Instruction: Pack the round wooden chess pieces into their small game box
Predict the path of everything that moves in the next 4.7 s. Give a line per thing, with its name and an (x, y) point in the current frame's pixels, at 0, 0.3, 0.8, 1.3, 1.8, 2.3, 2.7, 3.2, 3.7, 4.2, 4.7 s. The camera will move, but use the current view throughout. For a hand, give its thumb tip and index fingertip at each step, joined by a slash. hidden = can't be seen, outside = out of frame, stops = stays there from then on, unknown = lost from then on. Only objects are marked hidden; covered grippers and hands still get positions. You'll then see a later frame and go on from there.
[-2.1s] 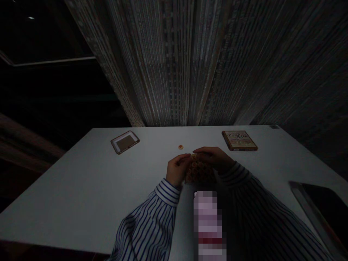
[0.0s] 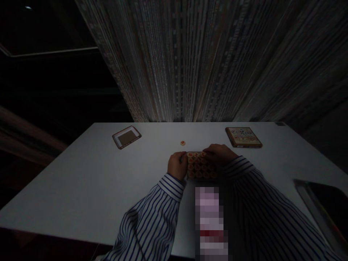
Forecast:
left hand: (185, 156)/(186, 153) (186, 156)/(187, 153) (185, 156)/(187, 153) (186, 156)/(188, 153) (185, 156)/(187, 154) (185, 156)/(187, 153) (191, 162)/(191, 155) (197, 176)/(193, 162) (197, 175)/(193, 162) (193, 174)/(192, 162) (184, 166)/(185, 160)
right hand: (205, 156)/(203, 153) (206, 156)/(203, 154) (205, 156)/(202, 154) (205, 156)/(202, 154) (199, 155)/(196, 153) (198, 155)/(196, 154) (206, 153)/(203, 150) (216, 161)/(213, 156) (215, 161)/(211, 157) (214, 161)/(209, 157) (219, 155)/(216, 153)

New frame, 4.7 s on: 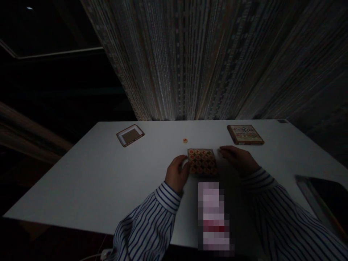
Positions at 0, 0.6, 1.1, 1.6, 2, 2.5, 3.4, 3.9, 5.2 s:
round wooden chess piece with red character: (185, 141) (185, 141) (185, 140) (185, 141) (185, 138) (191, 134) (210, 142) stops
left hand: (187, 163)/(188, 157) (182, 137)/(183, 136) (187, 140)/(184, 137) (187, 141)/(185, 142) (186, 139)/(184, 137) (193, 135)/(190, 132) (211, 145)/(209, 139) (211, 145)/(211, 139) (211, 141)/(211, 140)
right hand: (222, 152)/(218, 149) (207, 135)/(205, 137) (201, 137)/(199, 138) (201, 138)/(199, 137) (202, 136)/(200, 136) (213, 134)/(208, 134) (222, 140)/(219, 141) (216, 141)/(213, 143) (214, 144)/(210, 141)

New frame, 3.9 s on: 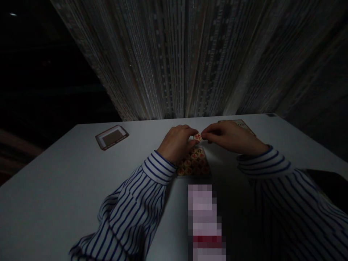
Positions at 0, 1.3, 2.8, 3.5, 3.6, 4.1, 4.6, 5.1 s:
round wooden chess piece with red character: (198, 137) (201, 137) (205, 150) stops
left hand: (198, 141)/(199, 135) (199, 137)/(200, 136) (206, 196)/(202, 150) (194, 162)/(191, 140) (192, 144)/(188, 132) (193, 146)/(190, 141) (195, 148)/(191, 142) (195, 150)/(191, 143)
right hand: (203, 135)/(201, 138) (202, 139)/(198, 136) (206, 150)/(206, 149) (206, 152)/(206, 150) stops

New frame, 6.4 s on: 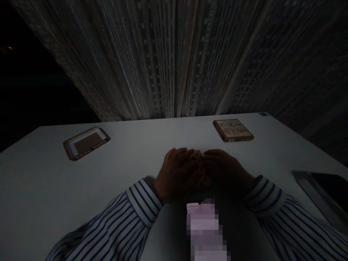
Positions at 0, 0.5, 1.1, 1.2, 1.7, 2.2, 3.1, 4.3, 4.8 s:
left hand: (195, 175)/(201, 162) (194, 172)/(200, 162) (194, 173)/(201, 162) (193, 175)/(201, 163) (196, 179)/(204, 168) (197, 180)/(205, 169) (196, 175)/(203, 160) (189, 192)/(199, 181) (189, 193)/(200, 181)
right hand: (206, 164)/(201, 160) (206, 162)/(200, 159) (206, 162)/(201, 160) (207, 164)/(202, 163) (207, 171)/(201, 167) (207, 170)/(202, 167) (205, 162)/(199, 159) (210, 180)/(206, 175) (211, 180)/(205, 174)

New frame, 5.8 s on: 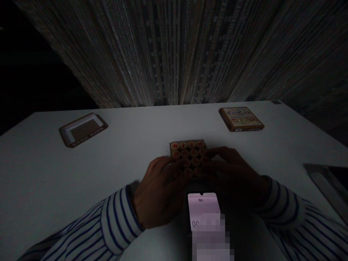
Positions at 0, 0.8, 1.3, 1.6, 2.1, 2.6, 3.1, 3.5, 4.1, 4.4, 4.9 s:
left hand: (179, 192)/(192, 177) (173, 177)/(175, 170) (174, 179)/(176, 169) (174, 178)/(176, 170) (173, 178)/(177, 169) (170, 172)/(173, 164) (171, 169)/(174, 161) stops
right hand: (205, 173)/(203, 166) (201, 173)/(197, 167) (193, 174)/(193, 170) (193, 175)/(191, 170) (192, 175)/(190, 171) (194, 167)/(191, 162) (191, 165)/(187, 160) (191, 166)/(186, 160) (190, 165)/(186, 160) (190, 165)/(186, 160) (201, 162)/(196, 156)

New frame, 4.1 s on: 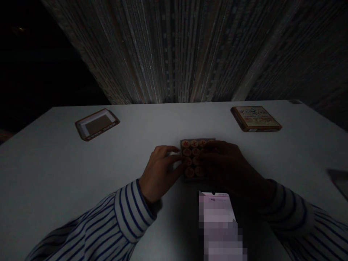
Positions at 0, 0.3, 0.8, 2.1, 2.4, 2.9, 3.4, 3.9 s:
left hand: (184, 165)/(186, 158) (184, 165)/(186, 158) (183, 164)/(185, 156) (180, 159)/(182, 152) (182, 162)/(182, 146) (187, 182)/(185, 146) (187, 181)/(184, 147) (182, 160)/(181, 144)
right hand: (203, 163)/(198, 158) (202, 163)/(198, 158) (214, 160)/(208, 154) (218, 153)/(214, 147) (221, 151)/(213, 145) (219, 152)/(208, 146) stops

